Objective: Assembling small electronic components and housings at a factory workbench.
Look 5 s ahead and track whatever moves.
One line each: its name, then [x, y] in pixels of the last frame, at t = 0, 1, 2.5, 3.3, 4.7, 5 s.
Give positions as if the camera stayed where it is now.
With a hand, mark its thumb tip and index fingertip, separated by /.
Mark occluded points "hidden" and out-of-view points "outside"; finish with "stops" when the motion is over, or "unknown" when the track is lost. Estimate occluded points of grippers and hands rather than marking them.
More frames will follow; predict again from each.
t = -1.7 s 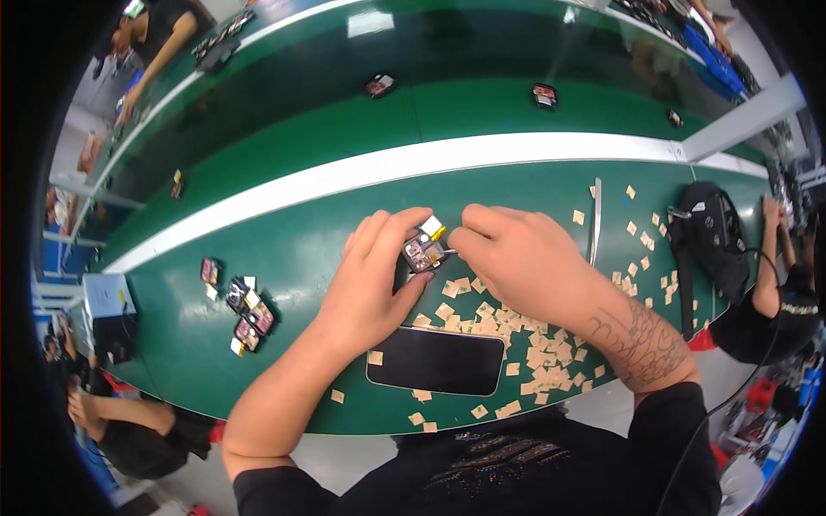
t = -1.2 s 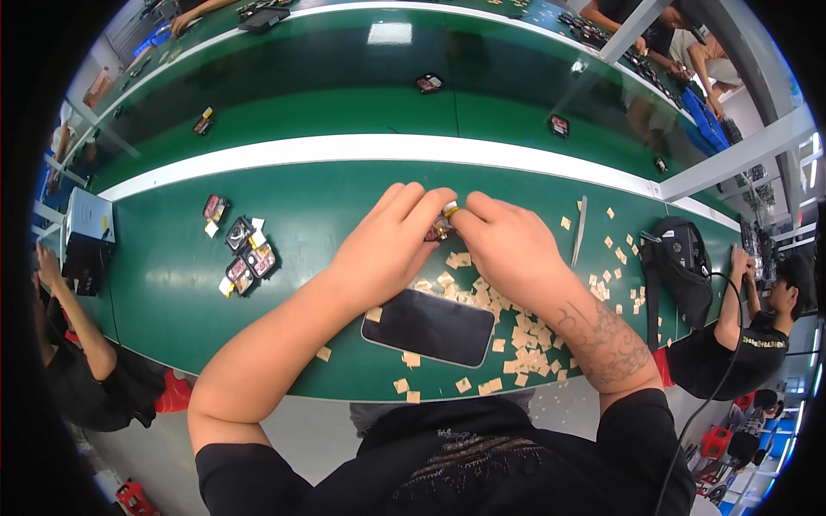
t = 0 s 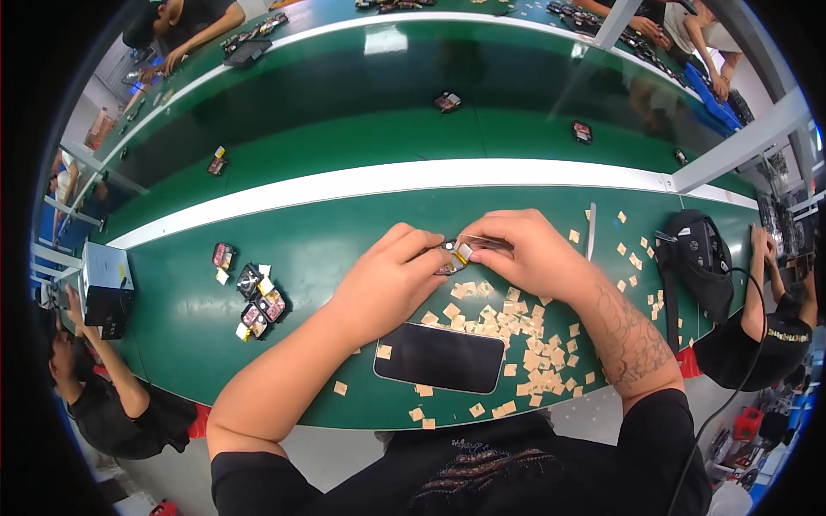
metal tweezers: [488, 241] [477, 261] [443, 226] hidden [441, 257] [444, 260]
small black housing with circuit board and battery: [450, 257] [435, 260] [333, 125] [383, 114] stops
small black housing with circuit board and battery: [271, 304] [271, 304] [271, 304] [342, 290] [425, 253] [425, 249]
left hand: [437, 280]/[446, 258] [437, 289]/[441, 249] [327, 159]/[322, 132] [327, 304]/[335, 260] [422, 279]/[428, 229] [422, 277]/[431, 229]
right hand: [472, 256]/[460, 239] [461, 261]/[451, 251] [454, 233]/[449, 225] [444, 234]/[444, 231] [458, 261]/[439, 249] [461, 270]/[446, 260]

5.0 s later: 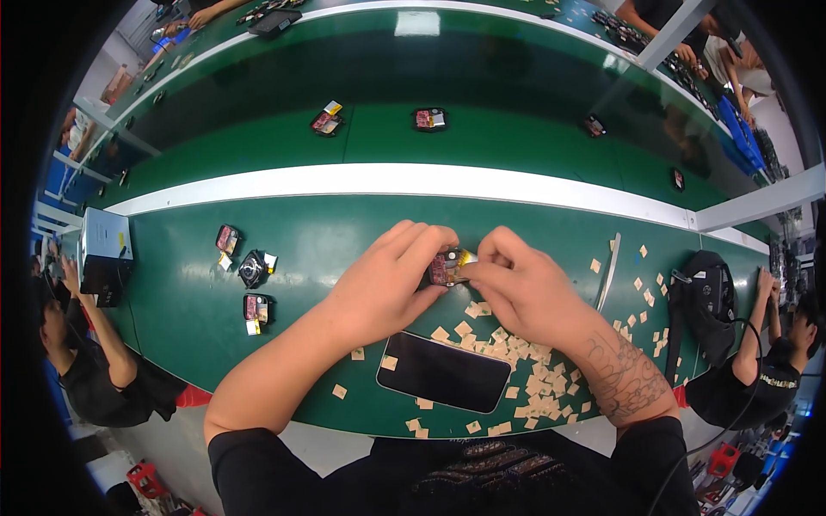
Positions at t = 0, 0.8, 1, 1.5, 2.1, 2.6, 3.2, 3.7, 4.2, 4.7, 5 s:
metal tweezers: [462, 276] [469, 278] [467, 278] [476, 277] [467, 286] [508, 291] [502, 282] [505, 280] [481, 289] stops
small black housing with circuit board and battery: [447, 267] [450, 275] [450, 275] [449, 274] [449, 279] [452, 281] [455, 274] [457, 273] [455, 277] [450, 282] [451, 285]
left hand: [437, 290]/[454, 243] [440, 295]/[453, 256] [442, 294]/[453, 258] [437, 295]/[447, 255] [439, 298]/[449, 261] [435, 302]/[451, 284] [436, 301]/[452, 284] [440, 301]/[446, 282] [436, 305]/[454, 280] [442, 303]/[454, 270] [443, 302]/[456, 270]

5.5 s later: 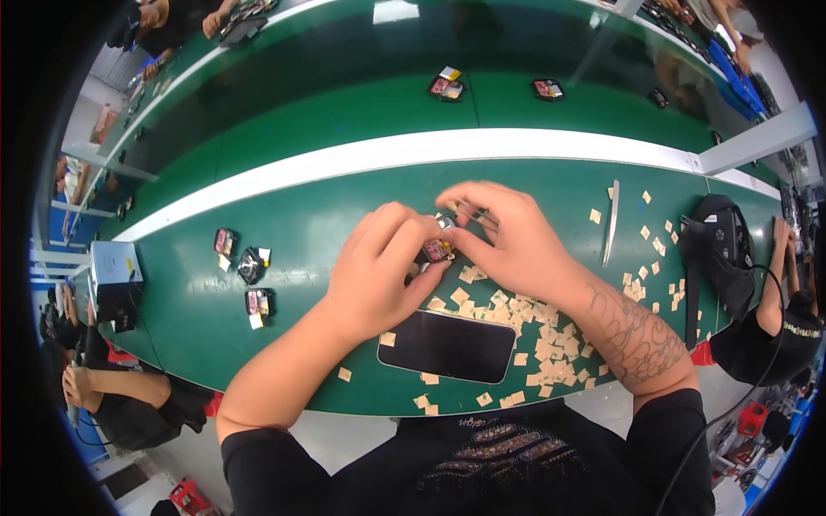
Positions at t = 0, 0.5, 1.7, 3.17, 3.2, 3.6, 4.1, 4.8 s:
metal tweezers: [475, 215] [462, 172] hidden [483, 220] [484, 220] [482, 219] [477, 221] [464, 224]
small black housing with circuit board and battery: [438, 244] [410, 176] [567, 90] stops
small black housing with circuit board and battery: [448, 88] [448, 88] [424, 166] [451, 215] [452, 216] [453, 216] [450, 216] [446, 215]
left hand: [434, 259]/[439, 231] [397, 180]/[399, 160] [442, 193]/[453, 137] [449, 237]/[454, 184] [449, 237]/[454, 184] [450, 238]/[456, 183] [446, 241]/[453, 187] [442, 242]/[452, 185]
right hand: [456, 227]/[450, 211] [450, 214]/[457, 181] [455, 214]/[444, 197] [477, 226]/[472, 216] [477, 226]/[473, 216] [478, 228]/[475, 218] [474, 228]/[468, 216] [471, 225]/[465, 218]

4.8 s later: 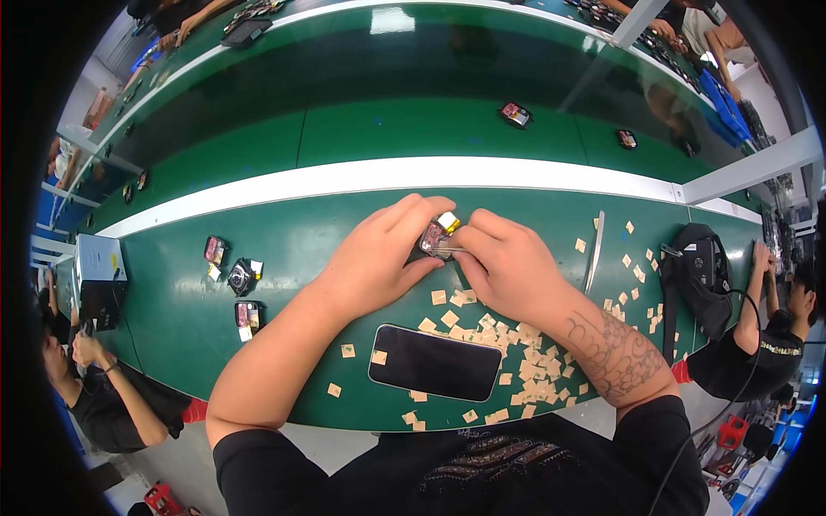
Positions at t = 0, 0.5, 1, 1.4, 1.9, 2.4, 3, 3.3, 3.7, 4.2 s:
metal tweezers: [456, 250] [464, 244] [455, 250] [460, 241] [468, 247] [482, 227] [468, 213] [477, 213] [478, 226] [478, 243]
small black housing with circuit board and battery: [436, 239] [436, 237] [442, 241] [442, 241] [459, 244] [476, 252] [486, 243] [488, 242] [478, 251] [455, 266]
left hand: [433, 266]/[447, 212] [435, 261]/[448, 196] [439, 259]/[458, 206] [433, 265]/[445, 224] [433, 263]/[442, 220] [431, 264]/[435, 239] [428, 268]/[435, 249] [422, 267]/[426, 249] [426, 274]/[439, 227] [434, 278]/[439, 242]
right hand: [462, 252]/[457, 245] [467, 253]/[465, 241] [472, 262]/[466, 248] [477, 250]/[475, 240] [462, 254]/[463, 244] [466, 226]/[461, 210] [471, 217]/[463, 211] [475, 217]/[470, 213] [477, 212]/[480, 207] [464, 248]/[451, 229]

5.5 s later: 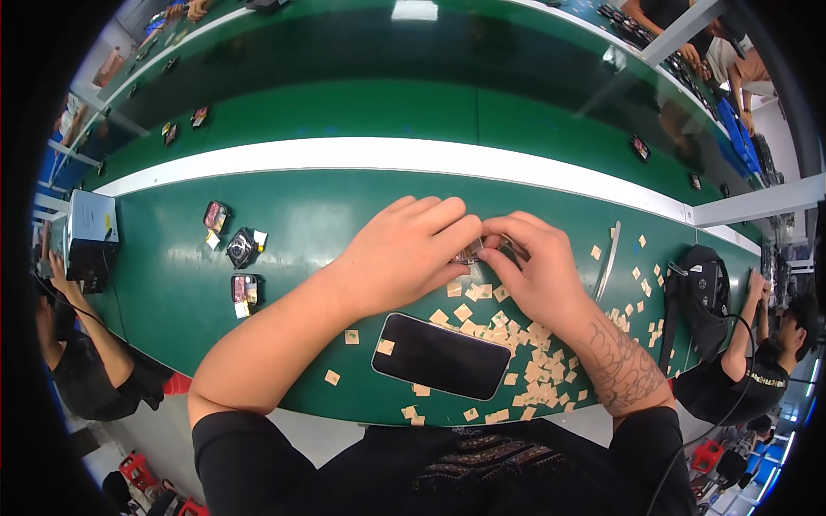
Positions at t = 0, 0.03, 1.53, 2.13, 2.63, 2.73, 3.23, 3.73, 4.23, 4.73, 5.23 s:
metal tweezers: [508, 245] [508, 246] [472, 202] [475, 214] [467, 229] [463, 232] [466, 251] [487, 244] [519, 227] [508, 237] [520, 238]
small black housing with circuit board and battery: [470, 250] [470, 251] [418, 74] [442, 74] stops
small black housing with circuit board and battery: [217, 217] [217, 217] [217, 217] [228, 192] [470, 250] [470, 250] [463, 236] [468, 235] stops
left hand: [457, 271]/[468, 242] [457, 271]/[469, 241] [347, 105]/[343, 79] [240, 207]/[244, 187] [416, 248]/[450, 204] [432, 268]/[459, 216] [449, 256]/[472, 218] [453, 259]/[467, 219] [455, 257]/[461, 219] [451, 257]/[462, 230] [449, 258]/[459, 241]
right hand: [485, 253]/[479, 232] [485, 252]/[480, 232] [482, 214]/[469, 202] [486, 222]/[477, 214] [480, 236]/[467, 225] [472, 243]/[458, 232] [471, 260]/[463, 249] [497, 250]/[500, 242] [509, 234]/[508, 219] [490, 245]/[488, 222] [496, 245]/[492, 228]

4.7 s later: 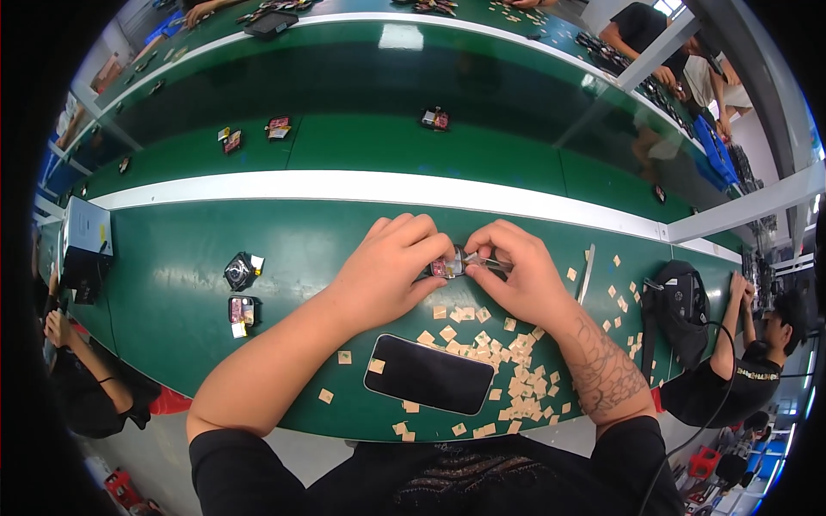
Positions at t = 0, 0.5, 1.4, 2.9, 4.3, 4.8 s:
small black housing with circuit board and battery: [448, 264] [451, 262] [453, 263] [455, 274] [443, 262] [441, 249]
left hand: [435, 283]/[444, 258] [433, 284]/[442, 268] [436, 283]/[440, 270] [438, 290]/[444, 271] [432, 288]/[444, 272] [420, 273]/[434, 224]

